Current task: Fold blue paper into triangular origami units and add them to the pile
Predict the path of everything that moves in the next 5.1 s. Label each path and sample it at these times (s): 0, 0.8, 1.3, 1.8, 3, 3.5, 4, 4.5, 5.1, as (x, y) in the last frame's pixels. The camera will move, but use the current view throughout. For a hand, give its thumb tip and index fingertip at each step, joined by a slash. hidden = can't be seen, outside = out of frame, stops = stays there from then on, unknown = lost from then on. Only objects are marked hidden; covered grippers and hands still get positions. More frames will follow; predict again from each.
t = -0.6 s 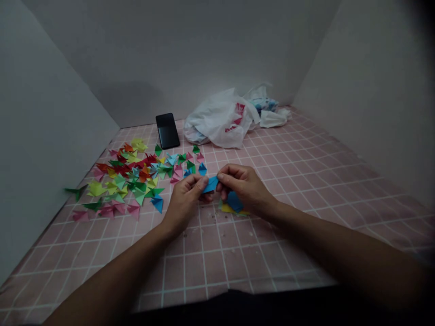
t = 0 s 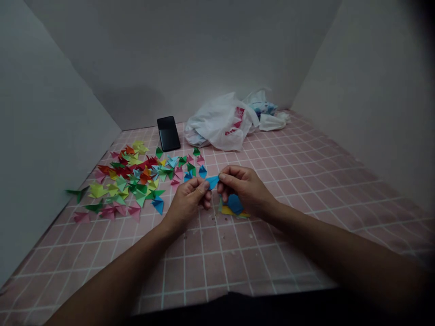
right hand: (218, 175)/(222, 183) (214, 180)/(223, 189) (214, 183)/(216, 185) (212, 180)/(217, 188) (210, 188)/(215, 187) (213, 180)/(218, 188) (211, 186)/(217, 192) (216, 179)/(219, 184) (215, 180)/(216, 187)

